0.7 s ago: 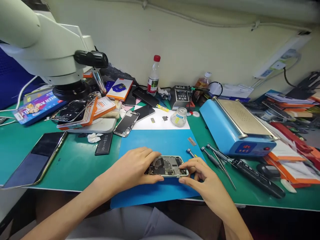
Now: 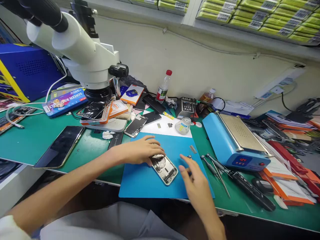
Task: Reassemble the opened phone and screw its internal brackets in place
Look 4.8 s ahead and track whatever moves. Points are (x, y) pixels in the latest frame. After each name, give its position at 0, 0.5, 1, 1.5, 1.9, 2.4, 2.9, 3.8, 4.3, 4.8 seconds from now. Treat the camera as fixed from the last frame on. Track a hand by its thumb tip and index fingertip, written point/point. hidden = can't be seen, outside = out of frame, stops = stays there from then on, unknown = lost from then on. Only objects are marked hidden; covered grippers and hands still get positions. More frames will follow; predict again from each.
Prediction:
opened white phone chassis: (163, 167) (157, 166) (157, 166) (157, 166) (157, 166) (153, 165) (143, 164) stops
small dark metal bracket: (170, 125) hidden hidden hidden (180, 168) (183, 179) (159, 179) hidden hidden hidden
left hand: (152, 164)/(166, 157) (177, 129)/(175, 121) (177, 127)/(174, 122) (188, 139)/(183, 133) (175, 164)/(173, 154) (146, 179)/(160, 154) (160, 183)/(160, 190) (157, 163)/(159, 163) (160, 167)/(161, 166) (160, 168)/(161, 163)
right hand: (181, 165)/(180, 157) (177, 177)/(169, 169) (179, 180)/(170, 173) (192, 175)/(185, 161) (192, 183)/(195, 179) (189, 190)/(193, 189) (160, 187)/(159, 187) (176, 186)/(178, 182) stops

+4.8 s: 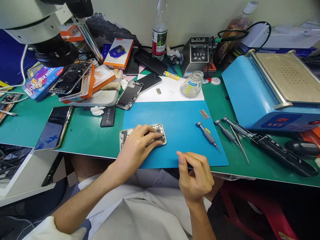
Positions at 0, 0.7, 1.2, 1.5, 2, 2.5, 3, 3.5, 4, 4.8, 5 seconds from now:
left hand: (161, 140)/(163, 135) (159, 140)/(164, 138) (157, 140)/(159, 143) (158, 139)/(161, 138) (158, 139)/(160, 137) (158, 142)/(161, 134) (158, 141)/(163, 132) (159, 139)/(160, 140) (158, 140)/(160, 137) (150, 146)/(160, 140) (148, 146)/(160, 141)
right hand: (177, 159)/(180, 154) (170, 150)/(168, 146) (165, 147)/(167, 142) stops

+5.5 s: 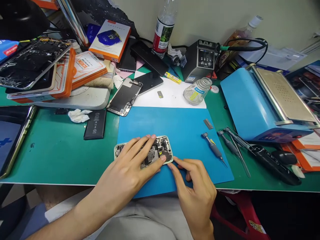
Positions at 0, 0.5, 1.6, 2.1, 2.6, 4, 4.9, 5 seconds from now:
left hand: (151, 167)/(166, 157) (150, 168)/(166, 157) (147, 166)/(167, 158) (156, 162)/(165, 153) (160, 152)/(164, 151) (162, 157)/(163, 148) (150, 162)/(165, 157) (147, 162)/(165, 157)
right hand: (173, 163)/(175, 161) (173, 164)/(174, 160) (176, 170)/(171, 162) (177, 169)/(170, 161) (177, 169)/(170, 161) (175, 168)/(170, 161) (177, 172)/(177, 160) (193, 174)/(194, 160)

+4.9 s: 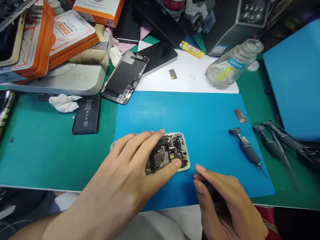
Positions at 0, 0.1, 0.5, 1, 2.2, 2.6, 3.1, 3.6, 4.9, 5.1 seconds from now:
opened white phone chassis: (151, 155) (147, 154) (152, 146) (155, 144) (156, 146) (156, 146) (156, 145) (155, 146) (153, 142) (153, 142)
small dark metal bracket: (181, 159) (177, 159) (181, 151) (182, 152) (186, 154) (186, 153) (185, 153) (181, 151) (178, 147) (178, 147)
gray precision screwdriver: (248, 150) (248, 150) (258, 155) outside (237, 64) (228, 72) (241, 71) (210, 150) (205, 146) (206, 145)
left hand: (157, 169)/(178, 161) (152, 168)/(177, 162) (159, 158)/(181, 149) (168, 159)/(185, 150) (169, 160)/(189, 153) (169, 160)/(188, 155) (170, 161)/(188, 156) (175, 171)/(180, 153) (172, 163)/(177, 150) (170, 162)/(178, 150)
right hand: (193, 180)/(198, 170) (221, 191)/(228, 175) (242, 146)/(241, 137) (305, 141)/(314, 122) (233, 56)/(227, 53) (221, 65)/(217, 62) (254, 55)/(241, 54) (207, 149)/(219, 114) (191, 146)/(219, 118) (194, 145)/(219, 117)

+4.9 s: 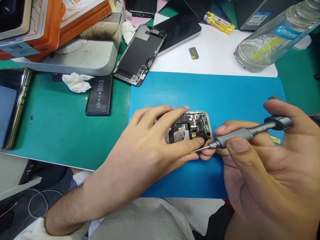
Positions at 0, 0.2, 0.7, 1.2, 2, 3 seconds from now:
gray precision screwdriver: (239, 136) (239, 136) (240, 138) outside hidden hidden
gray precision screwdriver: hidden hidden hidden hidden (283, 146) (233, 135)
left hand: (195, 153)/(199, 140) (193, 151)/(200, 140) (182, 149)/(201, 138) (185, 151)/(202, 142) (190, 152)/(204, 141) (189, 152)/(199, 140)

